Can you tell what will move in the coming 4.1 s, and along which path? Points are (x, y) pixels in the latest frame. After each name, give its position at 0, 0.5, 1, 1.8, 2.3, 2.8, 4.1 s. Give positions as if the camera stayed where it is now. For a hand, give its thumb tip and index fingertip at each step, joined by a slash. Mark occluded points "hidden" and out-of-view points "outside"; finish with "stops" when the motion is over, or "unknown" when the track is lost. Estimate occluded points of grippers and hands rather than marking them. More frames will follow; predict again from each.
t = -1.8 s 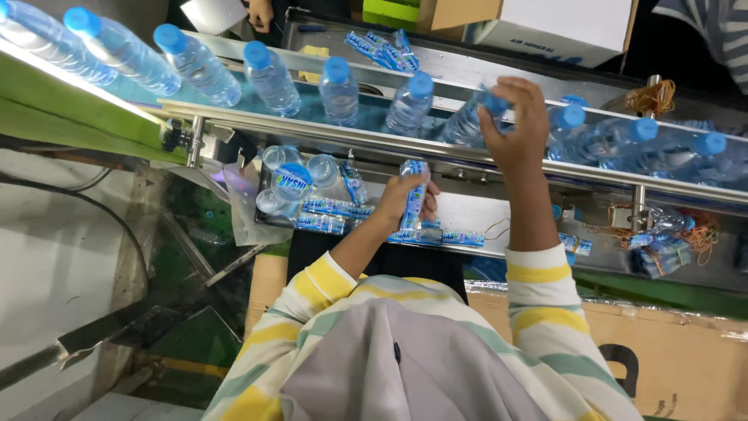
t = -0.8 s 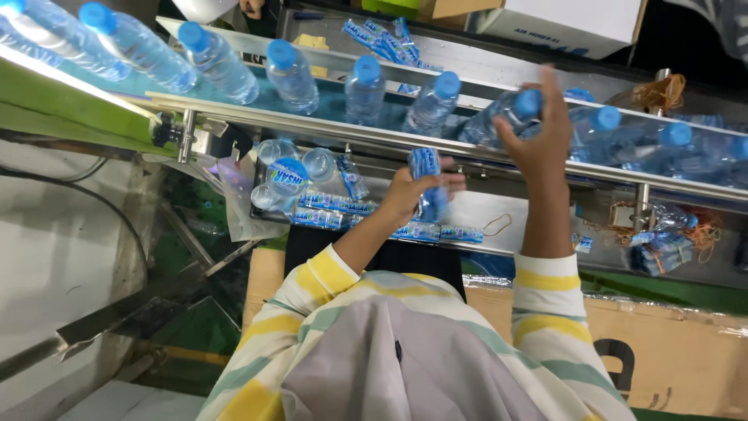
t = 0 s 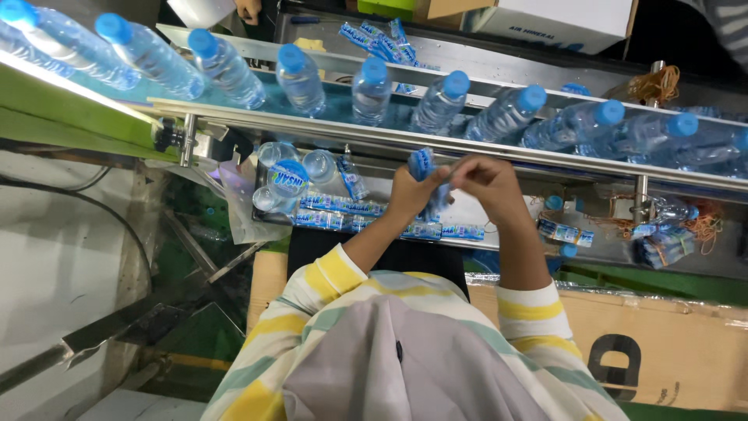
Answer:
stack of blue bottle labels: (427, 181) (418, 185) (427, 183) (428, 195) (445, 195) (472, 189) (461, 185)
left hand: (455, 170)/(437, 182) (435, 177)/(443, 164) (450, 168)/(445, 188) (438, 193)/(459, 180) (464, 196)/(472, 181) (496, 179)/(471, 185) (484, 166)/(485, 184)
right hand: (445, 185)/(452, 179) (470, 124)/(515, 68) (478, 182)/(489, 175) (568, 110)/(561, 106) (583, 121)/(668, 87) (598, 139)/(710, 133) (547, 165)/(539, 168)

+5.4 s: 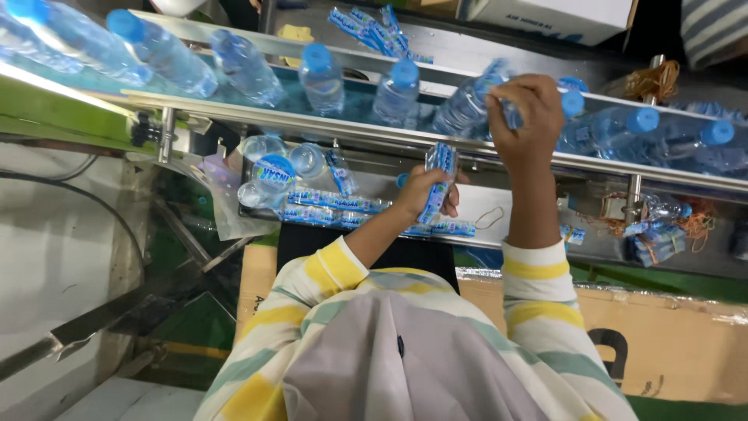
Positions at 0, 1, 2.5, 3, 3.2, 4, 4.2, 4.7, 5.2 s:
stack of blue bottle labels: (437, 182) (434, 180) (445, 184) (429, 198) (409, 215) (463, 179) (452, 189) (451, 187) (457, 185)
clear water bottle without cap: (247, 69) (247, 69) (502, 115) (595, 46) (542, 40) (516, 52) stops
blue bottle label sleeve: hidden hidden hidden hidden hidden (505, 176) (580, 113) hidden hidden
left hand: (451, 175)/(464, 179) (445, 177)/(456, 185) (468, 169)/(465, 190) (456, 191)/(451, 205) (432, 212)/(431, 222) (492, 165)/(486, 180) (477, 167)/(477, 191) (466, 179)/(473, 164) (484, 179)/(479, 187)
right hand: (489, 91)/(491, 88) (518, 90)/(527, 89) (508, 108)/(527, 85) outside (553, 18)/(572, 3) (513, 169)/(519, 173) (567, 102)/(575, 102) (566, 118)/(655, 94) (592, 117)/(721, 119)

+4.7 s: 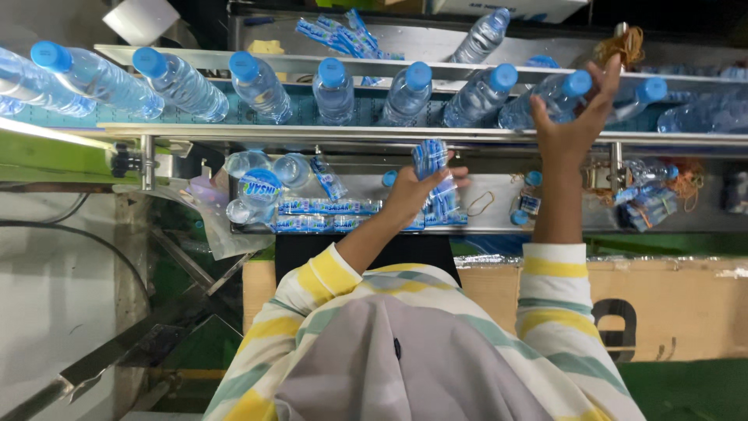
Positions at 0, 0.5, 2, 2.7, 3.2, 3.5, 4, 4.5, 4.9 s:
stack of blue bottle labels: (434, 179) (439, 176) (462, 176) (451, 180) (452, 176) (442, 174) (446, 175) (445, 171) (461, 170)
left hand: (447, 169)/(453, 154) (464, 167)/(461, 175) (481, 172)/(486, 163) (475, 157)/(479, 179) (484, 161)/(460, 169) (465, 156)/(469, 173) (461, 165)/(465, 144) (471, 159)/(473, 166) (483, 158)/(451, 177)
right hand: (537, 97)/(617, 62) (563, 92)/(684, 77) (576, 95)/(675, 71) (558, 82)/(570, 79) (536, 128)/(606, 120) (534, 138)/(519, 158) (511, 98)/(582, 46) (568, 91)/(650, 83) (581, 94)/(685, 94)

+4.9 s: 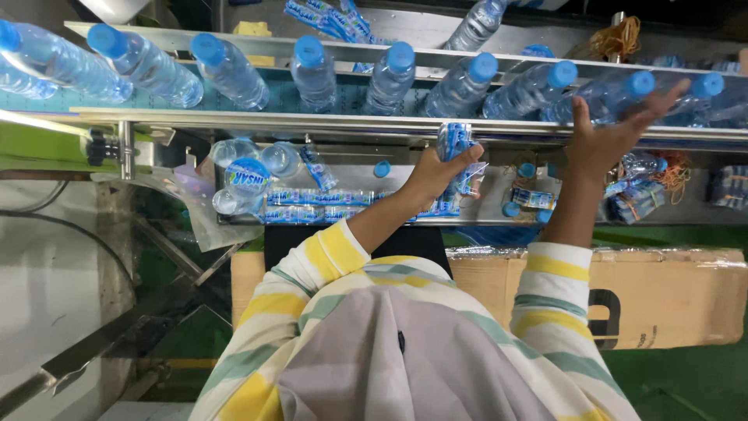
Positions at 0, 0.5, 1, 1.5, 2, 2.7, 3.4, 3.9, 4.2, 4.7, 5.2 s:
stack of blue bottle labels: (456, 161) (455, 166) (455, 174) (464, 179) (472, 172) (461, 175) (465, 162) (456, 168) (462, 172) (466, 177) (473, 170)
blue bottle label sleeve: hidden hidden hidden hidden hidden hidden (487, 168) (608, 101) (654, 94) hidden hidden
left hand: (479, 149)/(446, 168) (480, 150)/(479, 172) (481, 160)/(476, 184) (490, 168)/(484, 189) (492, 174)/(477, 177) (474, 180)/(484, 162) (497, 163)/(480, 173) (478, 158)/(476, 178) (482, 165)/(481, 184) (474, 187)/(483, 195) (509, 168)/(485, 178)
right hand: (579, 85)/(683, 87) (567, 132)/(550, 134) (527, 96)/(621, 52) (681, 105)/outside (488, 185)/(503, 178) (574, 92)/(637, 55) (495, 171)/(500, 173) (612, 88)/(620, 84) (673, 85)/(676, 79) (623, 96)/(713, 54) (499, 191)/(510, 175)

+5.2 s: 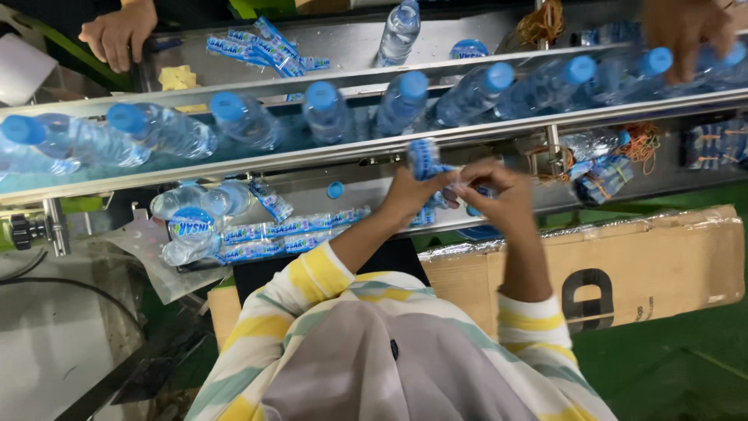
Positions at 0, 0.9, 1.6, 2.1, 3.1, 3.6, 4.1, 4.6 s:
stack of blue bottle labels: (424, 177) (422, 182) (423, 183) (414, 188) (418, 185) (421, 179) (432, 176) (435, 182)
left hand: (457, 171)/(440, 182) (435, 185)/(451, 167) (452, 174)/(434, 196) (428, 170)/(443, 192) (440, 170)/(445, 187) (439, 179)/(446, 171) (457, 184)/(454, 189) (461, 175)/(462, 191)
right hand: (452, 195)/(461, 177) (553, 76)/(627, 26) (447, 187)/(453, 184) (577, 66)/(585, 69) (525, 86)/(536, 85) (545, 87)/(638, 38) (572, 94)/(677, 47) (556, 136)/(537, 149)

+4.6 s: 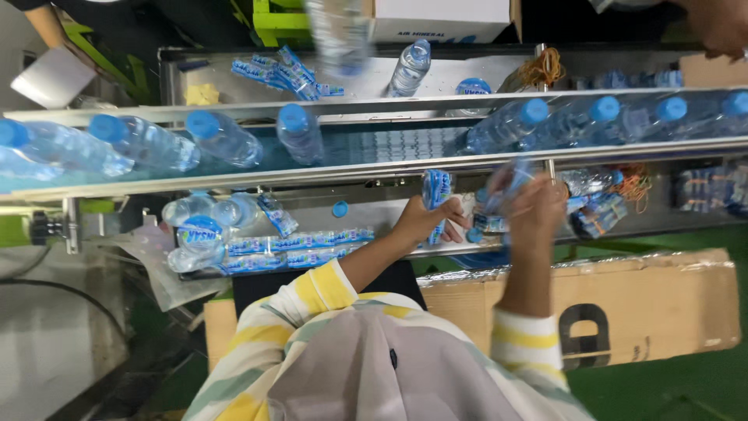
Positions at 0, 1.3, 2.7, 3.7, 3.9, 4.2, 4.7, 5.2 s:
stack of blue bottle labels: (436, 205) (403, 197) (380, 195) (366, 195) (360, 195) (353, 203) (341, 200) (337, 203)
blue bottle label sleeve: hidden hidden hidden hidden (375, 207) (401, 114) hidden hidden
left hand: (461, 199)/(461, 215) (427, 203)/(421, 197) (405, 191)/(396, 195) (385, 188)/(381, 194) (393, 188)/(384, 198) (370, 186)/(379, 201) (364, 189)/(368, 200) (354, 186)/(367, 198)
right hand: (550, 169)/(532, 180) (627, 197)/(629, 148) (402, 200)/(409, 188) (437, 136)/(499, 107) (374, 207)/(381, 198) (396, 126)/(403, 126) (399, 135)/(453, 88) (363, 133)/(366, 136)

